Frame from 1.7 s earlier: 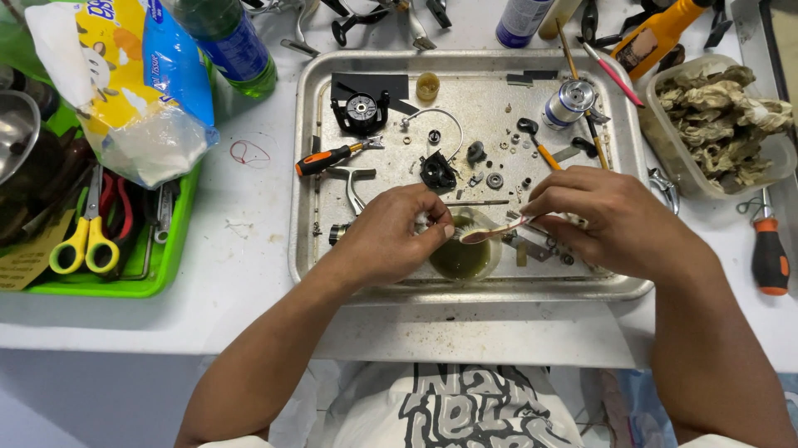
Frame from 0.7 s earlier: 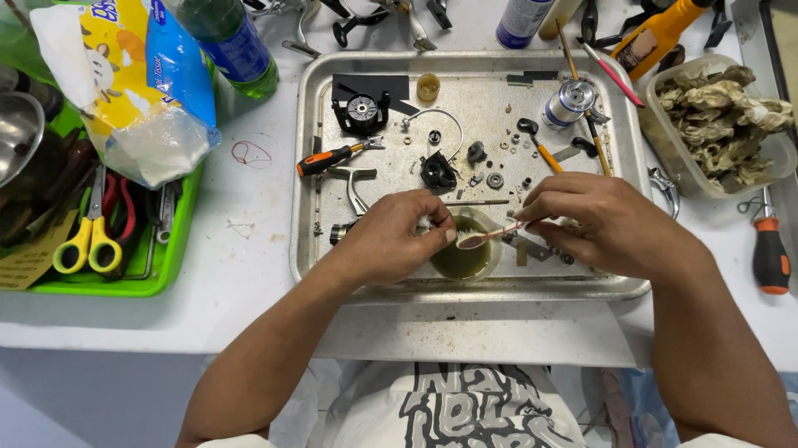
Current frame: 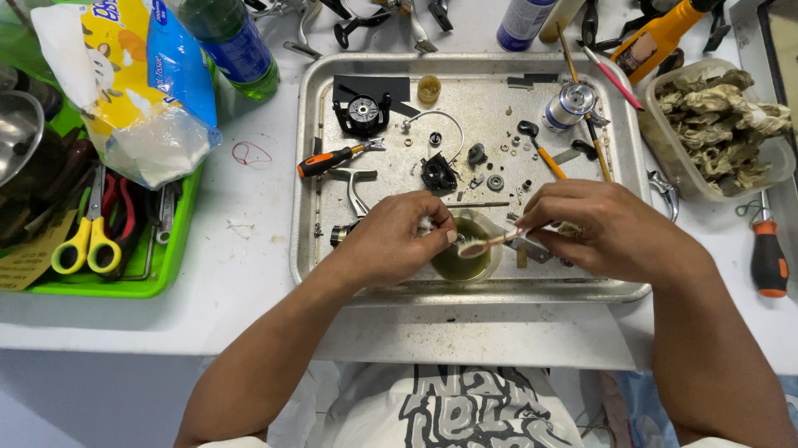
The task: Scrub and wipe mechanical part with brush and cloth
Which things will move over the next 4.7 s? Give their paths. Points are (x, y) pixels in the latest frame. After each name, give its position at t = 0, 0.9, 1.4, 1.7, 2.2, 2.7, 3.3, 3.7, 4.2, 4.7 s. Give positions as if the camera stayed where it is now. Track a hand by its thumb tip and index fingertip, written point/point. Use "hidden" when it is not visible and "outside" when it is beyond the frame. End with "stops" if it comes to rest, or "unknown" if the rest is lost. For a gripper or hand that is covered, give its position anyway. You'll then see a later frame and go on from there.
pink and white toothbrush: (517, 234) (525, 224) (524, 227) (520, 224) (527, 224) (494, 220) (511, 202) (522, 199) (524, 225) (512, 235)
small metal bearing: (458, 236) (458, 235) (458, 237) (458, 236) (460, 236) (475, 250) (477, 231) (465, 221) (461, 224) (461, 230)
left hand: (452, 235)/(448, 238) (454, 234)/(449, 235) (454, 234)/(447, 238) (452, 238)/(450, 240) (456, 234)/(451, 237) (466, 251)/(463, 253) (466, 241)/(464, 234) (457, 224)/(459, 221) (455, 227)/(451, 228) (457, 229)/(454, 232)
right hand: (532, 243)/(521, 233) (540, 233)/(530, 221) (540, 241)/(528, 228) (532, 240)/(522, 225) (542, 235)/(527, 225) (479, 254)/(476, 252) (484, 240)/(489, 233) (520, 216)/(507, 201) (533, 235)/(514, 221) (522, 244)/(500, 229)

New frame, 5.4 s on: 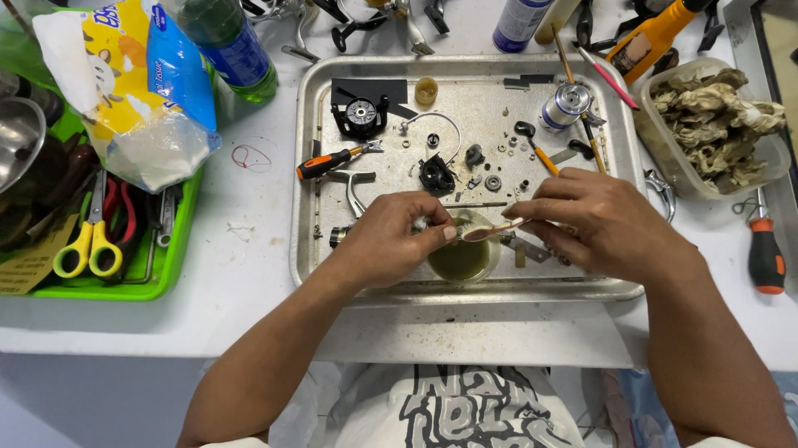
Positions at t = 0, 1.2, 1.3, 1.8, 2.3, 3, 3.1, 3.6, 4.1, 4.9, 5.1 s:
pink and white toothbrush: (519, 223) (493, 241) (503, 235) (528, 199) (497, 228) (513, 209) (518, 215) (517, 222) (518, 229) (527, 202) (502, 216)
small metal bearing: (458, 231) (462, 248) (461, 246) (467, 242) (465, 237) (463, 231) (462, 232) (461, 234) (461, 235) (468, 241) (475, 249)
crumpled white tissue cloth: (420, 224) (427, 234) (425, 234) (424, 233) (428, 234) (422, 223) (422, 222) (421, 225) (421, 226) (427, 231) (433, 239)
left hand: (454, 231)/(449, 236) (461, 246)/(451, 256) (460, 245)/(453, 255) (460, 243)/(453, 246) (461, 249)/(463, 246) (460, 232)/(459, 233) (458, 232)/(458, 230) (457, 234)/(458, 238) (458, 235)/(455, 237) (460, 244)/(455, 248) (460, 249)/(457, 252)
right hand: (528, 228)/(507, 214) (502, 248)/(479, 230) (513, 242)/(492, 221) (532, 211)/(508, 195) (483, 249)/(482, 240) (524, 214)/(498, 194) (528, 222)/(505, 206) (525, 227)/(502, 216) (526, 233)/(501, 222) (527, 216)/(511, 198) (482, 249)/(475, 242)

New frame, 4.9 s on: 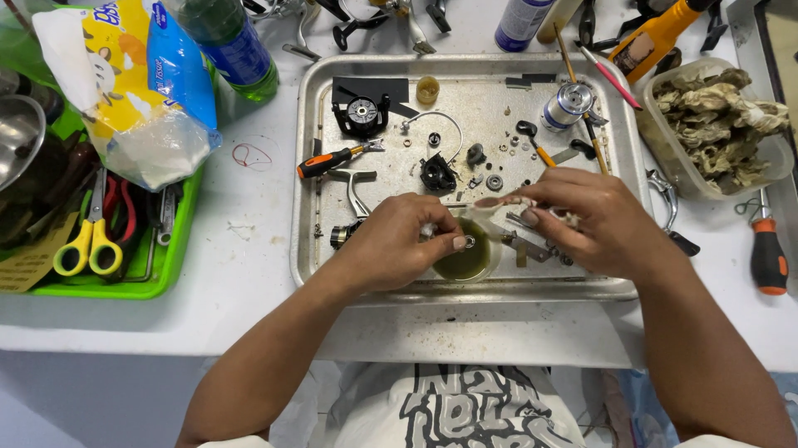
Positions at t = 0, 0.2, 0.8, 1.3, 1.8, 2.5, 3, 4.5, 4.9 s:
pink and white toothbrush: (529, 202) (504, 215) (511, 203) (511, 202) (528, 213) (551, 241) (557, 267) hidden (506, 279)
small metal bearing: (469, 240) (476, 248) (475, 234) (461, 220) (462, 222) (459, 224) (469, 239) hidden (469, 237)
crumpled white tissue cloth: (428, 230) (434, 238) (433, 231) (417, 217) (418, 216) (421, 223) (431, 234) hidden (433, 236)
left hand: (461, 243)/(456, 247) (461, 248)/(458, 252) (466, 245)/(466, 238) (452, 226)/(451, 223) (456, 223)/(453, 227) (453, 229)/(451, 225) (459, 248)/(454, 240) (452, 249)/(448, 236) (468, 250)/(460, 236)
right hand: (529, 215)/(512, 197) (483, 249)/(476, 242) (482, 240)/(486, 241) (511, 203)/(501, 192) (531, 225)/(512, 194) (557, 261)/(546, 234) (546, 269)/(533, 230) (469, 257)/(460, 246) (478, 248)/(476, 236)

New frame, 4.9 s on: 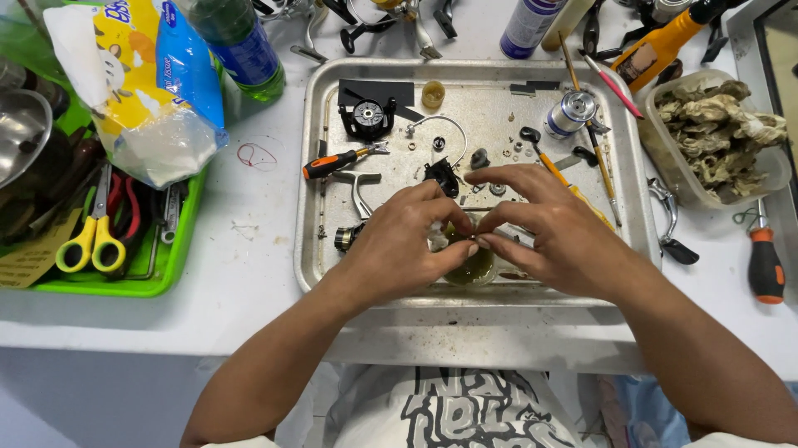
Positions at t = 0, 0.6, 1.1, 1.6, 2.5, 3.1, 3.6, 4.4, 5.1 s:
crumpled white tissue cloth: (438, 236) (430, 224) (435, 226) (435, 226) (435, 227) (414, 205) (424, 221) (434, 230) (431, 225)
left hand: (472, 250)/(464, 237) (454, 236)/(453, 228) (457, 242)/(457, 233) (454, 245)/(457, 236) (467, 242)/(467, 235) (425, 221)/(441, 183) (456, 229)/(452, 217) (455, 242)/(453, 232) (455, 244)/(456, 234)
right hand: (483, 249)/(481, 237) (500, 268)/(478, 237) (514, 266)/(502, 221) (540, 257)/(518, 210) (487, 233)/(488, 227) (472, 250)/(468, 247) (468, 250)/(477, 238) (485, 254)/(484, 242) (514, 243)/(500, 225)

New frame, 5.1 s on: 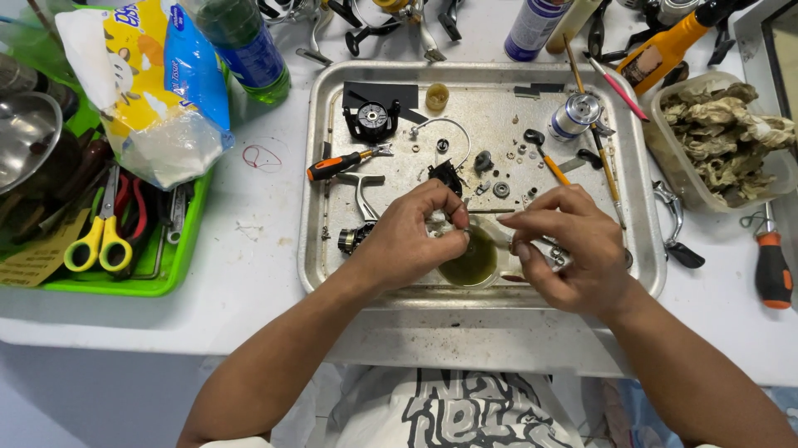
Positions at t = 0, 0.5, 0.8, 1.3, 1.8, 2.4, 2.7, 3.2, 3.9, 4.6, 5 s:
small metal bearing: (466, 230) (484, 235) (501, 221) hidden hidden hidden hidden hidden hidden hidden hidden
crumpled white tissue cloth: (438, 224) (445, 228) (476, 219) (490, 224) (481, 227) (487, 236) (499, 226) (492, 226) (510, 230) (507, 226) (536, 206)
left hand: (461, 243)/(462, 232) (478, 247)/(477, 233) (464, 237)/(484, 185) (487, 239)/(489, 202) (481, 229)/(480, 203) (487, 236)/(461, 193) (478, 223)/(465, 146) (478, 223)/(459, 145) (476, 262)/(494, 243) (459, 268)/(507, 203) (495, 269)/(486, 148)
right hand: (521, 242)/(507, 223) (491, 238)/(493, 230) (512, 218)/(513, 213) (501, 219)/(506, 215) (512, 222)/(505, 201) (474, 254)/(485, 211) (489, 224)/(491, 198) (489, 227)/(485, 203) (492, 236)/(490, 203) (515, 222)/(500, 200) (527, 208)/(522, 184)

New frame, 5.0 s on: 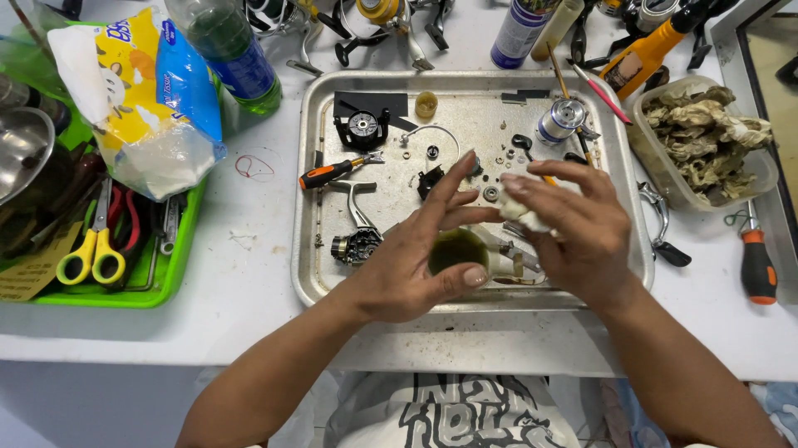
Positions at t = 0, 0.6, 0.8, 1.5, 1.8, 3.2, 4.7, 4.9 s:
crumpled white tissue cloth: (522, 210) (510, 221) (533, 207) (502, 231) (480, 248) (538, 196) (490, 240) (492, 247)
left hand: (481, 272)/(470, 156) (465, 299)/(487, 218) (437, 288)/(414, 139) (472, 372)/(492, 208) (412, 308)/(421, 148) (426, 259)/(474, 157) (484, 253)/(486, 241) (481, 254)/(484, 242)
right hand: (514, 212)/(508, 189) (500, 232)/(492, 208) (516, 213)/(513, 189) (478, 256)/(473, 236) (491, 272)/(467, 228) (533, 188)/(530, 167) (501, 237)/(482, 234) (502, 235)/(487, 235)

